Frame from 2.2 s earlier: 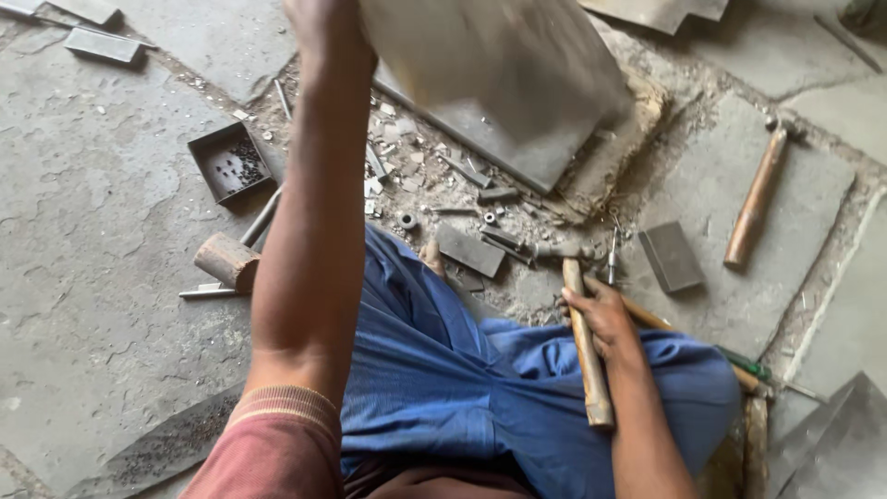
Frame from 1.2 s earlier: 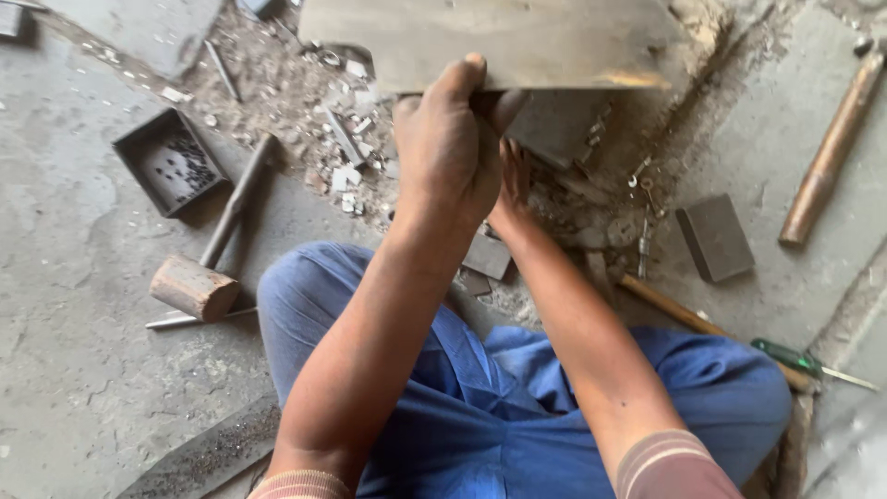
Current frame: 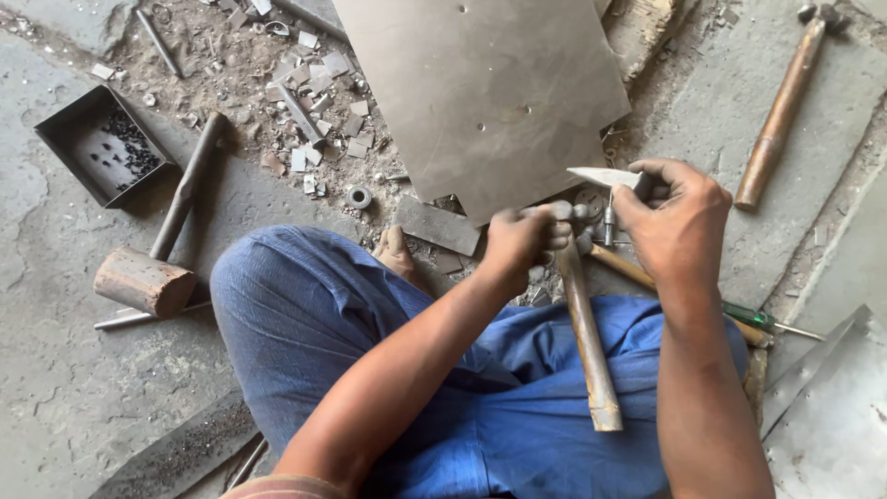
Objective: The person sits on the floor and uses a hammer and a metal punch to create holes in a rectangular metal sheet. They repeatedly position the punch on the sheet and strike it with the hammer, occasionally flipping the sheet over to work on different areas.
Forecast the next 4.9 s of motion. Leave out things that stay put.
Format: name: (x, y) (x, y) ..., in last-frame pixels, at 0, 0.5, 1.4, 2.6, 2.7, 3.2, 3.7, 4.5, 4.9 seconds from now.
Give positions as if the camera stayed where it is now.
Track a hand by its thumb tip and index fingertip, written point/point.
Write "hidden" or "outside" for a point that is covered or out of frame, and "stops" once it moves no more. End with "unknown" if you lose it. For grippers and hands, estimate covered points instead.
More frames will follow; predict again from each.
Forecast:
large ball-peen hammer with pale handle: (585, 319) (585, 319) (673, 217) (691, 60) (699, 39) (675, 64) (560, 73) (560, 89) (598, 183)
tapered pointed steel punch: (610, 177) (512, 45) (486, 31) (514, 47) (509, 46) (508, 55) (501, 59) (508, 73) (507, 59)
left hand: (555, 207)/(553, 214) (513, 34)/(522, 43) (505, 34)/(490, 18) (516, 61)/(501, 35) (514, 60)/(500, 36) (514, 71)/(499, 51) (509, 70)/(500, 48) (512, 80)/(506, 63) (460, 68)/(468, 39)
right hand: (621, 187)/(631, 170) (568, 255)/(620, 212) (651, 212)/(680, 153) (622, 51)/outside (602, 61)/outside (644, 30)/(662, 5) (555, 82)/(561, 15) (559, 95)/(583, 12) (563, 148)/(594, 76)

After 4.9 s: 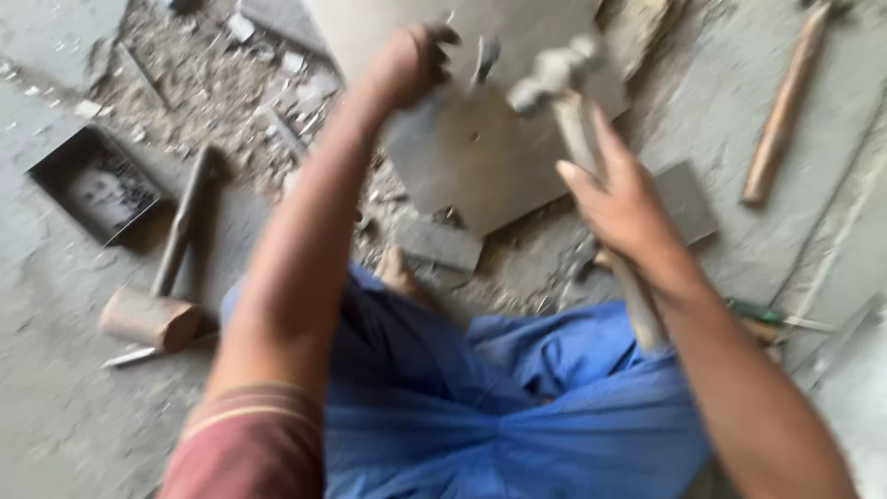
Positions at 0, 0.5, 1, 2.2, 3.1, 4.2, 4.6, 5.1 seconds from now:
notched rectangular metal sheet: (471, 83) (471, 83) (471, 83) outside (527, 19) (456, 31) (424, 26) (424, 26)
large ball-peen hammer with pale handle: (599, 194) (631, 356) (618, 344) (618, 344) (618, 344) (618, 344) (610, 332) (615, 305)
tapered pointed steel punch: (484, 61) (484, 61) (538, 28) (542, 184) (542, 184) hidden hidden hidden
straight steel punch: (284, 134) (284, 134) (284, 134) hidden hidden (486, 125) outside (449, 19)
left hand: (441, 75)/(446, 45) (371, 242)/(378, 222) (261, 115)/(254, 148) (363, 149)/(343, 157) (496, 133)/(501, 119) (470, 113)/(482, 143) outside (466, 22)/(458, 16)
right hand: (558, 157)/(585, 81) (564, 241)/(595, 189) (559, 21)/(554, 31) (669, 82)/(658, 81) (600, 97)/(608, 104) (530, 196)/(529, 206) (566, 276)/(577, 246) (587, 249)/(600, 201)

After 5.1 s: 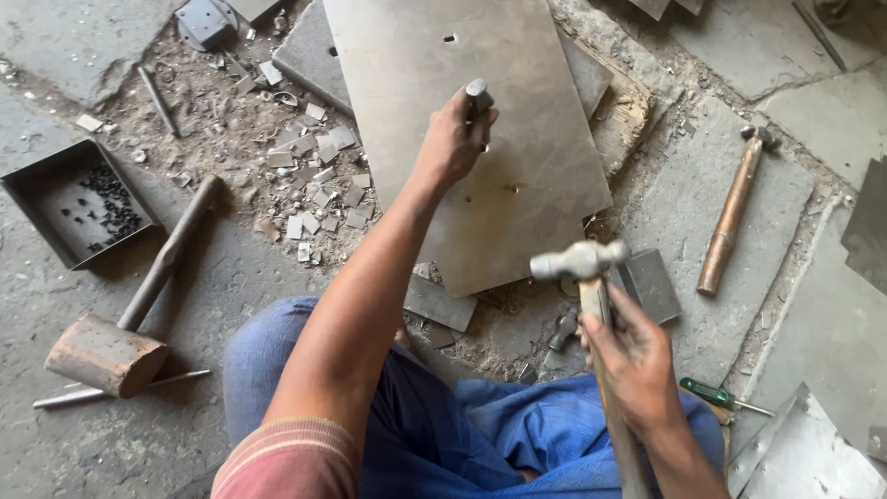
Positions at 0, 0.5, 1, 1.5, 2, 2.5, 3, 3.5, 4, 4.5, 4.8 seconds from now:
notched rectangular metal sheet: (464, 118) (464, 118) (464, 118) (464, 118) (464, 118) (480, 130) (436, 115) (464, 122) (517, 61) (451, 80) (469, 106)
large ball-peen hammer with pale handle: (613, 374) (572, 168) (573, 176) (590, 230) (600, 154) (583, 446) stops
straight steel punch: (478, 108) (495, 130) (488, 130) (484, 107) (500, 124) (483, 98) outside (317, 296) stops
left hand: (491, 113)/(484, 106) (500, 138)/(500, 119) (499, 139)/(499, 124) (498, 123)/(495, 118) (505, 145)/(499, 124) (488, 107)/(484, 96) outside (317, 187)/(293, 220) outside/(430, 20) (496, 88)/(497, 90) (499, 136)/(495, 131)
right hand: (586, 320)/(596, 279) (554, 142)/(580, 103) (556, 159)/(563, 130) (573, 171)/(570, 154) (571, 138)/(565, 103) (569, 370)/(559, 363) (526, 281)/(562, 252) (515, 235)/(517, 230) (708, 133)/(706, 131) (465, 178)/(480, 153) (450, 214)/(453, 193)

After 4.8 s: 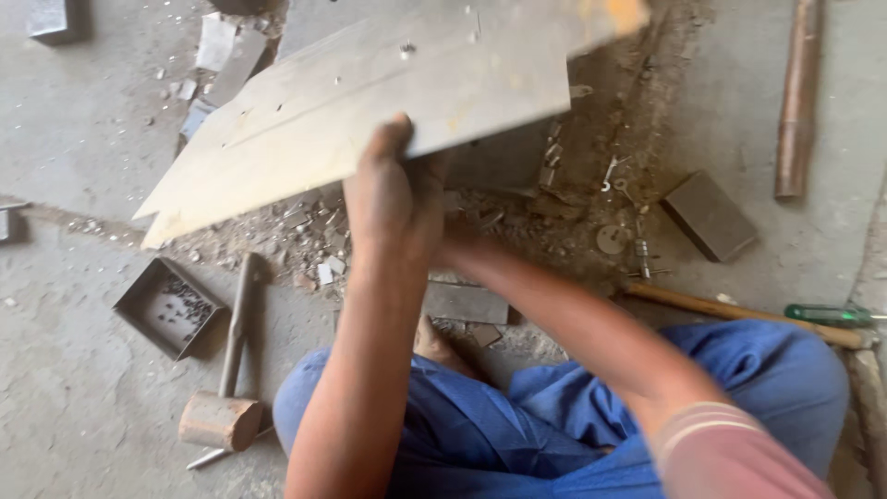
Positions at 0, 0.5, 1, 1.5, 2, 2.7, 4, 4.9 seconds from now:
notched rectangular metal sheet: (381, 90) (384, 143) (418, 132) (372, 142) stops
large ball-peen hammer with pale handle: (643, 407) (643, 407) (643, 407) (660, 405) (667, 386) (522, 150) (494, 168) (547, 277)
small ball-peen hammer with reddish handle: (798, 90) (799, 78) (782, 102) (423, 113) (360, 177) (361, 178) (366, 211) (302, 241)
left hand: (398, 118)/(404, 110) (458, 218)/(460, 226) (548, 188)/(547, 205) (450, 130)/(411, 95) (403, 146)/(404, 115) (387, 139)/(407, 117) (379, 147)/(388, 143) (344, 204)/(362, 191)
right hand: (439, 198)/(437, 173) (732, 162)/(748, 141) (761, 166)/(755, 177) (611, 327)/(633, 292) (611, 309)/(615, 241) (514, 87)/(519, 57) (500, 144)/(502, 91) (511, 199)/(524, 158)

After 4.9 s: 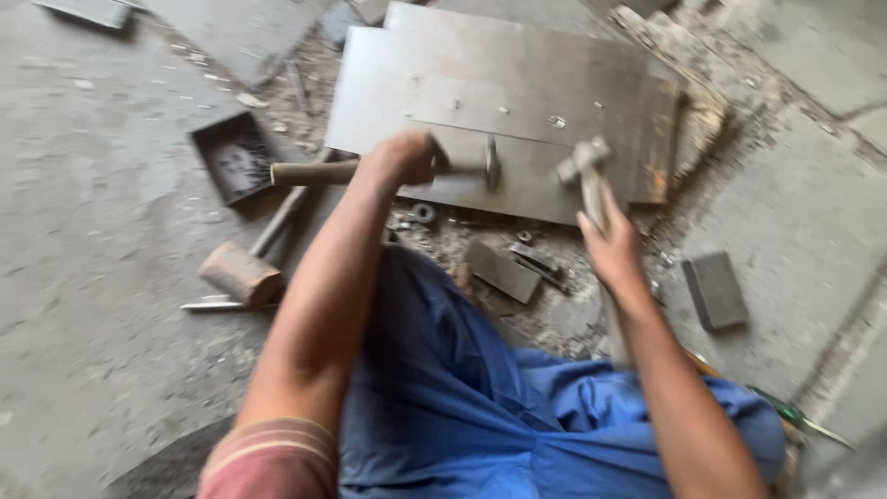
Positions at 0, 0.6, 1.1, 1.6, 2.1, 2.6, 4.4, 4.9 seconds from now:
notched rectangular metal sheet: (502, 114) (502, 114) (487, 80) outside (451, 94) (443, 103) stops
large ball-peen hammer with pale handle: (604, 249) (609, 400) (597, 412) (598, 406) (593, 387) (602, 396) (670, 178) (677, 114)
small ball-peen hammer with reddish handle: (385, 171) (343, 250) stops
left hand: (426, 163)/(443, 160) (369, 180)/(353, 199) (343, 70)/(339, 43) outside (507, 27)/(499, 34) (489, 223)/(480, 221) unknown
right hand: (575, 206)/(604, 175) (585, 353)/(586, 332) (568, 357)/(574, 329) (567, 356)/(574, 326) (565, 359)/(582, 329) (570, 358)/(585, 323) (643, 172)/(684, 129) (647, 114)/(673, 75)

